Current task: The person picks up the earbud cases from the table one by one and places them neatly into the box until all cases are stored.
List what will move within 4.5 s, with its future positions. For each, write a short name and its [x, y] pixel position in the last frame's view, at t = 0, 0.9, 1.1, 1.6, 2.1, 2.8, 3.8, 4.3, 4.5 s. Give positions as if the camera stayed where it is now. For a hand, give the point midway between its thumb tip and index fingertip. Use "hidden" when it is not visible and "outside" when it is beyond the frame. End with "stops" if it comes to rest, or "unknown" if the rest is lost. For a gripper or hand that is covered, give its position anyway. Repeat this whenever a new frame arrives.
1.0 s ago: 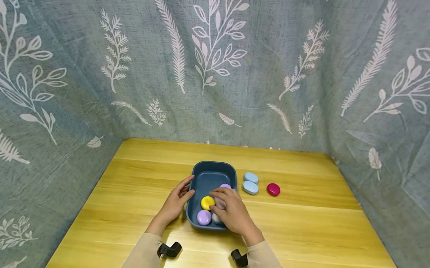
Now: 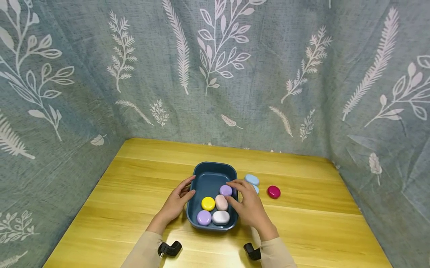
light blue oval earbud case: [255, 189] [255, 189] [255, 189] [251, 188] [251, 188] [250, 189] [247, 185] stops
right hand: [231, 188] [245, 182] [247, 182] [250, 184] [251, 185] [252, 186] [250, 183] stops

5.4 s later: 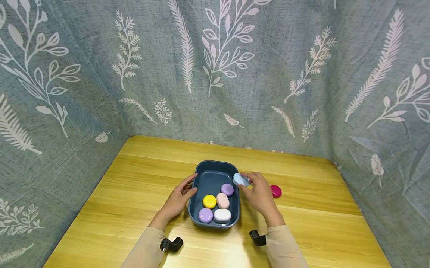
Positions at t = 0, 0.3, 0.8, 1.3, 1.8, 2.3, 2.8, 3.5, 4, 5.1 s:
light blue oval earbud case: [241, 180] [237, 181] [231, 183] [226, 185] [223, 187] [219, 187] [217, 188] [214, 188] stops
right hand: [243, 178] [239, 179] [234, 181] [230, 184] [227, 185] [224, 186] stops

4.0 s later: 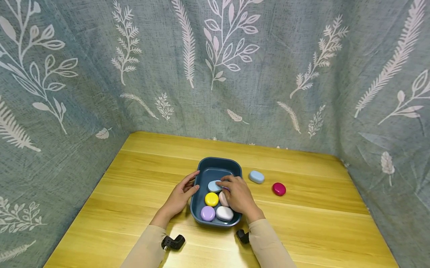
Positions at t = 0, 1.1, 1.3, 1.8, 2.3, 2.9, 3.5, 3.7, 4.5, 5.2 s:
right hand: [224, 183] [224, 182] [227, 179] [240, 169] [253, 171] [258, 172] [257, 174] [257, 174] [257, 173] [255, 170]

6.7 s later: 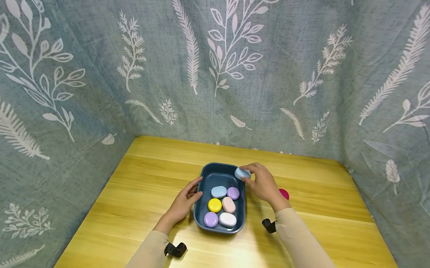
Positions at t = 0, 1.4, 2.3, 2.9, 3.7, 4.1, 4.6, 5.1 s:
light blue oval earbud case: [243, 174] [233, 179] [231, 181] stops
right hand: [244, 172] [235, 176] [233, 179] [232, 180] [233, 180] [234, 180] [235, 179] [237, 177]

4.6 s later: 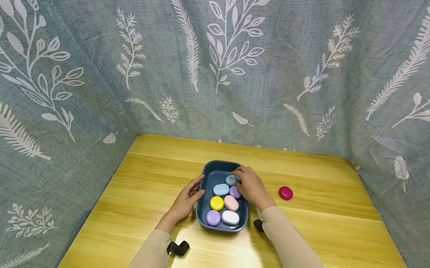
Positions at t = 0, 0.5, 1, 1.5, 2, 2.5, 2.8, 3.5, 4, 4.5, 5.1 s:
round magenta earbud case: [286, 193] [286, 193] [286, 193] [286, 193] [286, 193] [286, 193] [285, 192] [285, 192] [285, 192] [282, 191] [278, 187]
right hand: [237, 177] [239, 175] [246, 175] [261, 176] [273, 180] [282, 184] [284, 185] [284, 188] [283, 188] [281, 186] [277, 183]

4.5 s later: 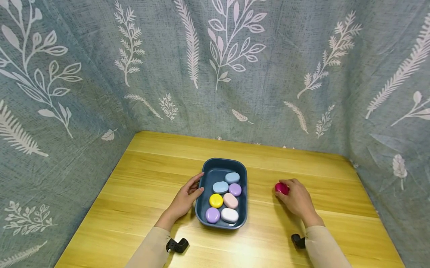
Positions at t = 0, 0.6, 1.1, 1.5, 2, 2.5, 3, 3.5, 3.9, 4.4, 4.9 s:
round magenta earbud case: [282, 188] [277, 185] [272, 182] [268, 179] [260, 175] [253, 174] [247, 172] [242, 170] [238, 170] [232, 169] [226, 169]
right hand: [280, 184] [276, 181] [272, 178] [267, 175] [259, 173] [253, 171] [247, 170] [242, 168] [238, 168] [232, 167] [227, 167]

